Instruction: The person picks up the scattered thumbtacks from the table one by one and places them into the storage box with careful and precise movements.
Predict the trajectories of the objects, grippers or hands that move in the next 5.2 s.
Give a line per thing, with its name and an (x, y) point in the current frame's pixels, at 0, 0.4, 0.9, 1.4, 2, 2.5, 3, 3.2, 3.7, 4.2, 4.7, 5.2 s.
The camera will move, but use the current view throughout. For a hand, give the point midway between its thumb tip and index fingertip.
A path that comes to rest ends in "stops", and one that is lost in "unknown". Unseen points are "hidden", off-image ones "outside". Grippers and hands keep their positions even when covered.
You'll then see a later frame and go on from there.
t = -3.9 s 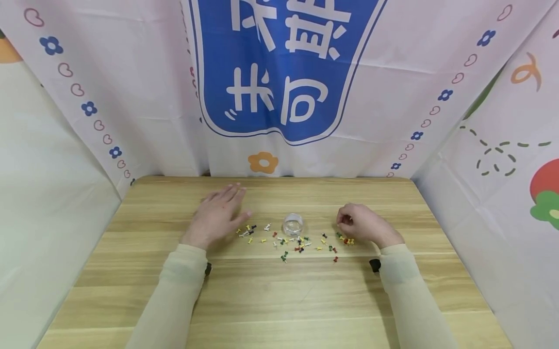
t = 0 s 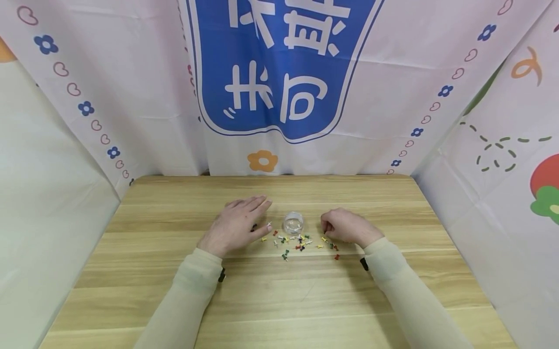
dark blue thumbtack: (325, 233) (324, 231) (316, 223) (304, 215) (297, 216) stops
green thumbtack: hidden hidden hidden hidden hidden hidden hidden hidden hidden (339, 232) (336, 228) (330, 223)
right hand: (319, 232) (317, 231) (309, 223) (297, 217) (290, 217) (296, 217) (308, 216) (314, 217) (326, 224) (333, 229) (331, 229) (325, 226)

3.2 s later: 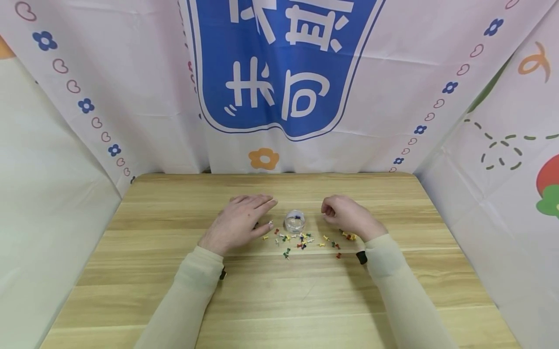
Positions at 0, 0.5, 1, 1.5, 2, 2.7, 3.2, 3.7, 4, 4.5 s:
green thumbtack: hidden hidden (341, 231) (338, 226) (332, 221) (313, 214) (298, 214) (297, 217) stops
left hand: (268, 213) (268, 213) (269, 215) (268, 215) (268, 215) (264, 213) (261, 210) (259, 210) (255, 211) (238, 222)
right hand: (316, 216) (327, 222) (334, 227) (333, 228) (327, 224) (307, 214) (292, 216) (291, 218) (292, 215) (294, 211)

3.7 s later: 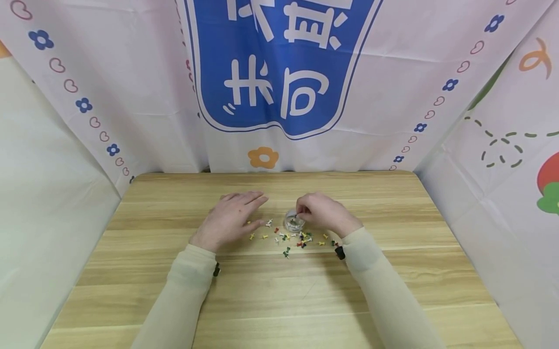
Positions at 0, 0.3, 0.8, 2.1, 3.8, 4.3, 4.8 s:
white thumbtack: hidden hidden (242, 230) (242, 227) hidden (290, 214) (296, 216)
left hand: (259, 210) (254, 210) (237, 221) (233, 227) unknown
right hand: (291, 217) (291, 214) (293, 210) (295, 212) (310, 197) (318, 193) (320, 193)

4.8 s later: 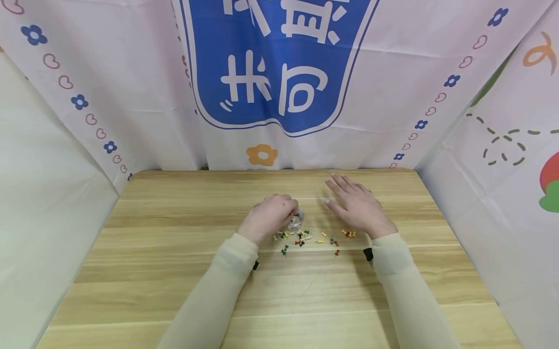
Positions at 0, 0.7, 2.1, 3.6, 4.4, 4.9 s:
dark green thumbtack: hidden hidden (254, 218) (271, 211) (291, 214) hidden
left hand: (287, 215) (271, 210) (248, 219) (263, 215) (283, 217) (287, 222)
right hand: (319, 191) (314, 193) (307, 198) (312, 197) (318, 193) (319, 193)

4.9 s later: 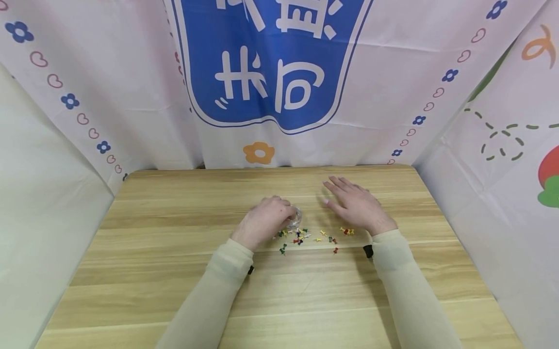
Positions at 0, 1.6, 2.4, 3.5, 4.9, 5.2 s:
yellow thumbtack: hidden (246, 222) (247, 221) (252, 215) (283, 212) (283, 213)
left hand: (285, 221) (242, 217) (240, 219) (245, 217) (277, 214) (277, 214)

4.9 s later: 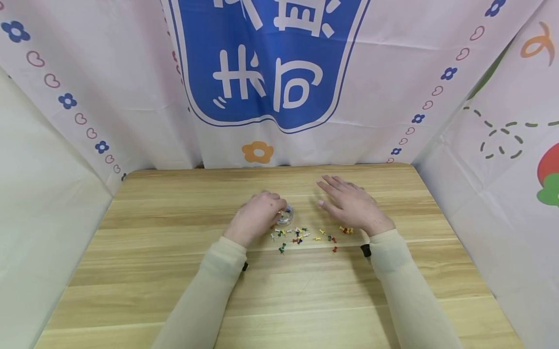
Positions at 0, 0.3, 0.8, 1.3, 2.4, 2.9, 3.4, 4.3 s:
white thumbtack: hidden hidden hidden hidden (243, 224) (248, 217) (259, 215) (280, 210)
left hand: (275, 214) (276, 214) (268, 210) (254, 207) (233, 223) (238, 217) unknown

